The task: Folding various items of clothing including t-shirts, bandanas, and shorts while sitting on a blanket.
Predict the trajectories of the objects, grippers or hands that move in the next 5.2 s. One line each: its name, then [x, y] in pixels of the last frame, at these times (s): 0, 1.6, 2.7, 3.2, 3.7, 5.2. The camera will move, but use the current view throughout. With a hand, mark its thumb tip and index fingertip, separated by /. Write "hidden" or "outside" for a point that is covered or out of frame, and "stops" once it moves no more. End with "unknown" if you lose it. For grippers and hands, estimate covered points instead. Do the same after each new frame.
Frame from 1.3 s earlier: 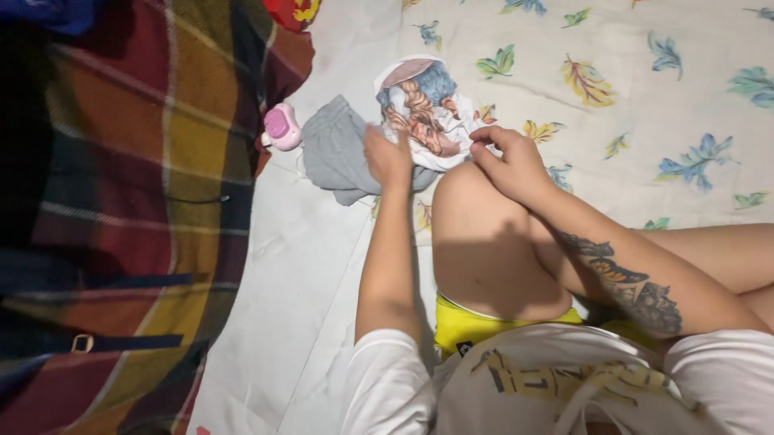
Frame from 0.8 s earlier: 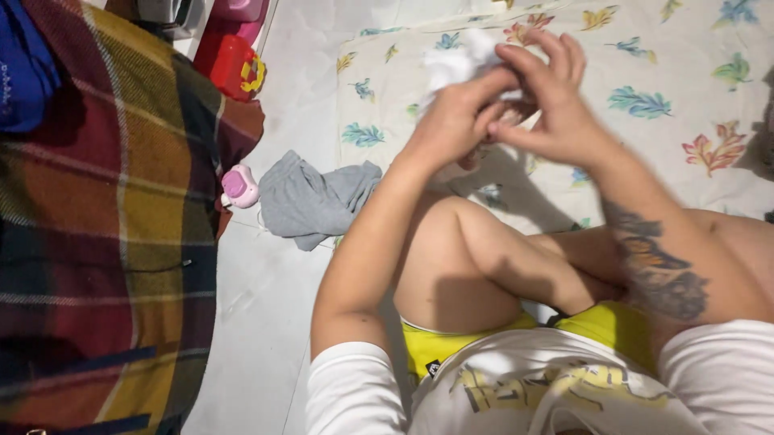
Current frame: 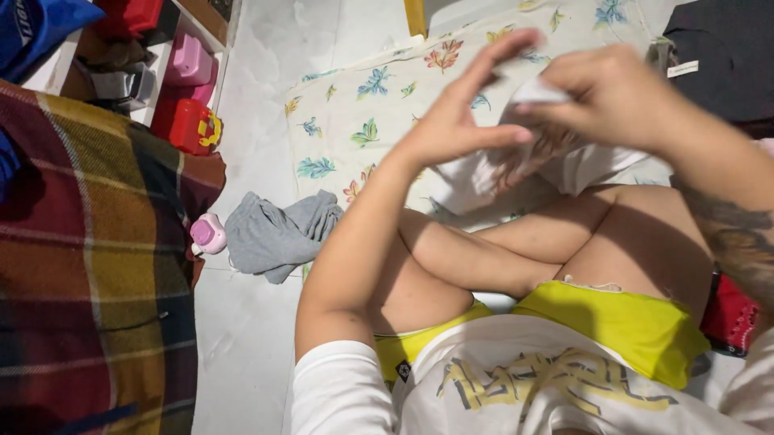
white printed t-shirt: [544, 145] [485, 118] [531, 110] [526, 70] [595, 71] [538, 116]
left hand: [523, 141]/[519, 46] [311, 52]/[311, 41] [384, 106]/[385, 88] [276, 42]/[275, 7] outside [316, 78]/[315, 48]
right hand: [546, 99]/[556, 92] [672, 66]/[684, 47] unknown

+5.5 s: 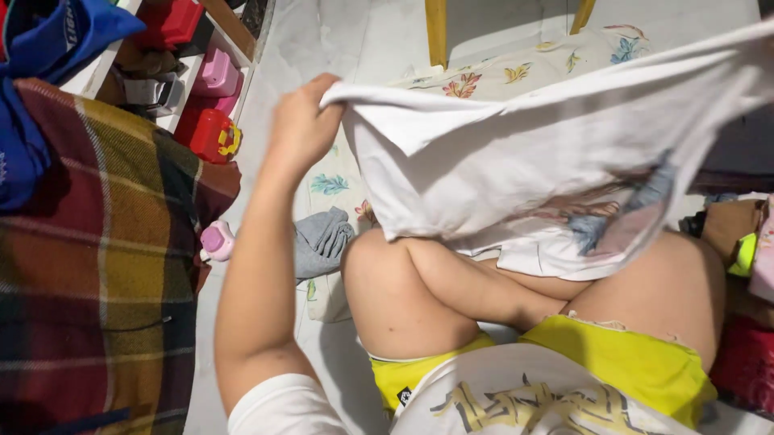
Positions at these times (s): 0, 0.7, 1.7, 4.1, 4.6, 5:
white printed t-shirt: [532, 169] [498, 74] [487, 157] [508, 73] [496, 155] [494, 162]
left hand: [342, 106]/[348, 101] [333, 87]/[333, 62] [397, 167]/[406, 178] [368, 74]/[339, 64] [398, 202]/[382, 184] [390, 216]/[385, 199]

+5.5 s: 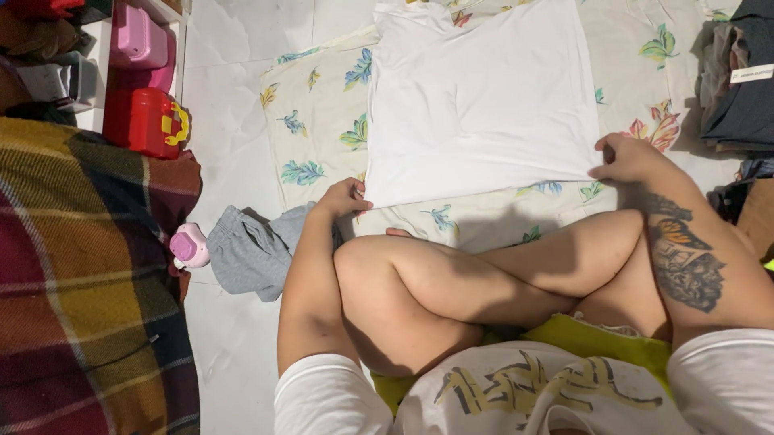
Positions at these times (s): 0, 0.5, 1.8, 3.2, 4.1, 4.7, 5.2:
white printed t-shirt: [480, 106] [473, 103] [481, 98] [477, 98] [480, 108] [481, 130] [479, 133]
left hand: [371, 206]/[364, 193] [409, 185]/[414, 158] [374, 136]/[412, 148] [429, 183]/[400, 141] [379, 59]/[376, 64] [387, 132]/[385, 127] [393, 134]/[381, 133]
right hand: [591, 177]/[596, 150] [552, 113]/[558, 107] [438, 107]/[446, 104] [472, 137]/[491, 113] [561, 12]/[567, 8] [583, 81]/[583, 75] [580, 99]/[586, 91]

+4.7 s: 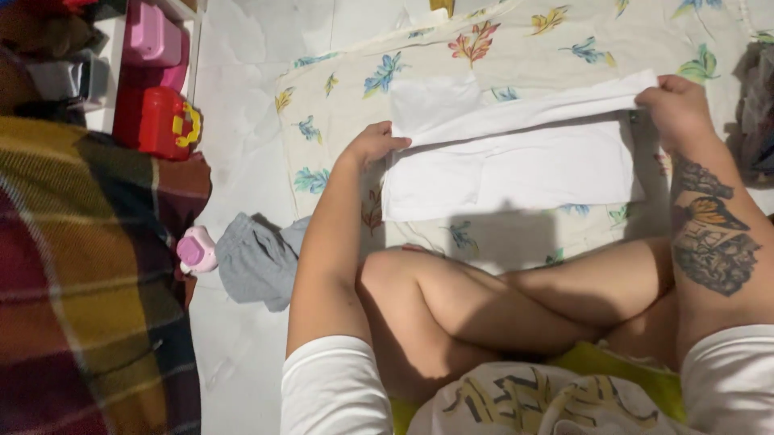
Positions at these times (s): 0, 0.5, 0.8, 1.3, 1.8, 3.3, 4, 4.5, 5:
white printed t-shirt: [514, 147] [511, 149] [498, 158] [508, 171] [500, 162] [480, 163] [436, 173] stops
left hand: [410, 143]/[407, 136] [416, 145]/[402, 141] [407, 172]/[394, 181] [413, 160]/[410, 169] [392, 138]/[385, 150] [389, 151]/[396, 147] [412, 165]/[409, 160] [430, 174]/[417, 139] [406, 149]/[389, 140]
right hand: [636, 100]/[635, 92] [629, 119]/[636, 110] [573, 136]/[572, 129] [484, 153]/[485, 137] [582, 136]/[600, 111] [552, 131]/[568, 105] [467, 153]/[472, 138] [463, 160]/[477, 132] [474, 159]/[485, 155]

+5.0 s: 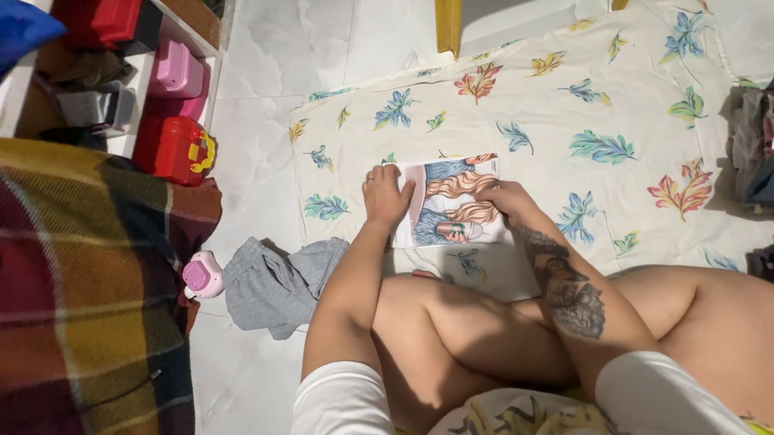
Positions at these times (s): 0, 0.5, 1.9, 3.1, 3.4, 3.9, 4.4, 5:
white printed t-shirt: [449, 202] [490, 148] [592, 256] hidden outside outside outside outside
left hand: [414, 181]/[397, 172] [433, 115]/[458, 126] [515, 184]/[519, 185] unknown
right hand: [480, 191]/[490, 187] [482, 189]/[474, 177] [589, 226]/[571, 219] outside outside outside outside [636, 158]/[645, 143]

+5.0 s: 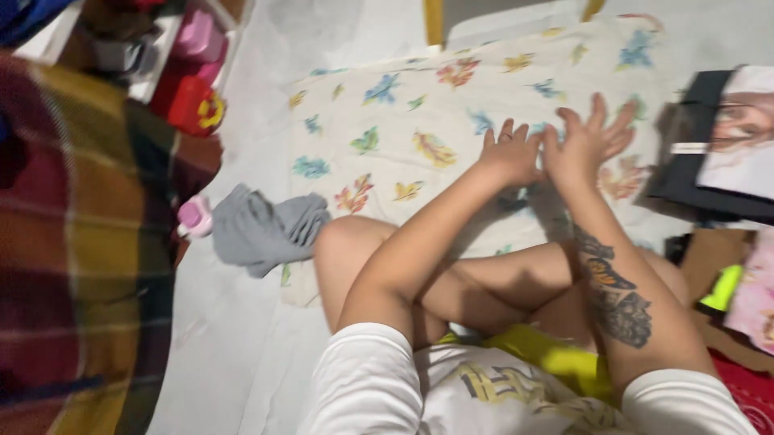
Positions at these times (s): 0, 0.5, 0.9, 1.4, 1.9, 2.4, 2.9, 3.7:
grey shorts: [266, 230] [261, 229] [275, 222] [327, 145] [546, 160] [510, 172] [507, 192] [496, 134]
left hand: [547, 179]/[541, 131] [305, 215]/[290, 202] [260, 221]/[244, 218] [303, 119]/[282, 69] [523, 160]/[492, 74] [501, 137]/[489, 106] [434, 148]/[425, 116] [443, 165]/[422, 122]
right hand: [551, 131]/[560, 120] [313, 207]/[315, 198] [313, 206]/[319, 201] [405, 123]/[407, 99] [679, 73]/[666, 41] [578, 160]/[637, 94] [605, 175]/[608, 150] [569, 135]/[556, 137]

